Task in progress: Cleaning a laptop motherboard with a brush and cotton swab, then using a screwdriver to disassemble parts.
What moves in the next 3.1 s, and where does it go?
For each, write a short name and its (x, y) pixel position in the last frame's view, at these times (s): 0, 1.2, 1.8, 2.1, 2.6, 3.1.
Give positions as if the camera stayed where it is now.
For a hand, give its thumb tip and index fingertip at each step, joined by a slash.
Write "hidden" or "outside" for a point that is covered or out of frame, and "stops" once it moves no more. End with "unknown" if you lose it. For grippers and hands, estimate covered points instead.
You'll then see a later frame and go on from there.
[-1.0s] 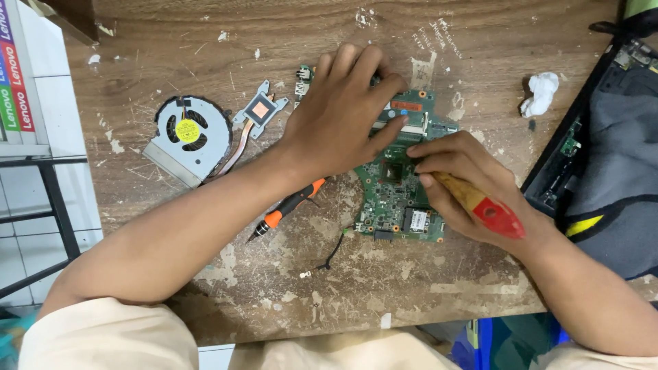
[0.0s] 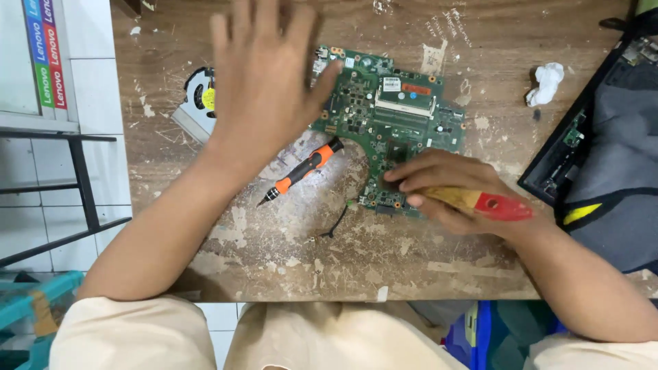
green laptop motherboard: (396, 123) (383, 35) (379, 46) stops
wooden brush with red handle tip: (465, 199) (459, 150) (468, 147) (484, 141) (457, 171) (438, 212)
laptop cooling fan with copper heatsink: (208, 105) (348, 212) (343, 189) (334, 178) (332, 175) (328, 167)
left hand: (344, 62)/(319, 27) (389, 209)/(376, 190) (389, 207)/(372, 180) (381, 189)/(372, 170) (375, 194)/(357, 169) (375, 195)/(361, 156)
right hand: (412, 193)/(404, 186) (421, 149)/(419, 130) (428, 166)/(413, 142) (438, 142)/(430, 125) (405, 180)/(409, 160) (393, 209)/(386, 188)

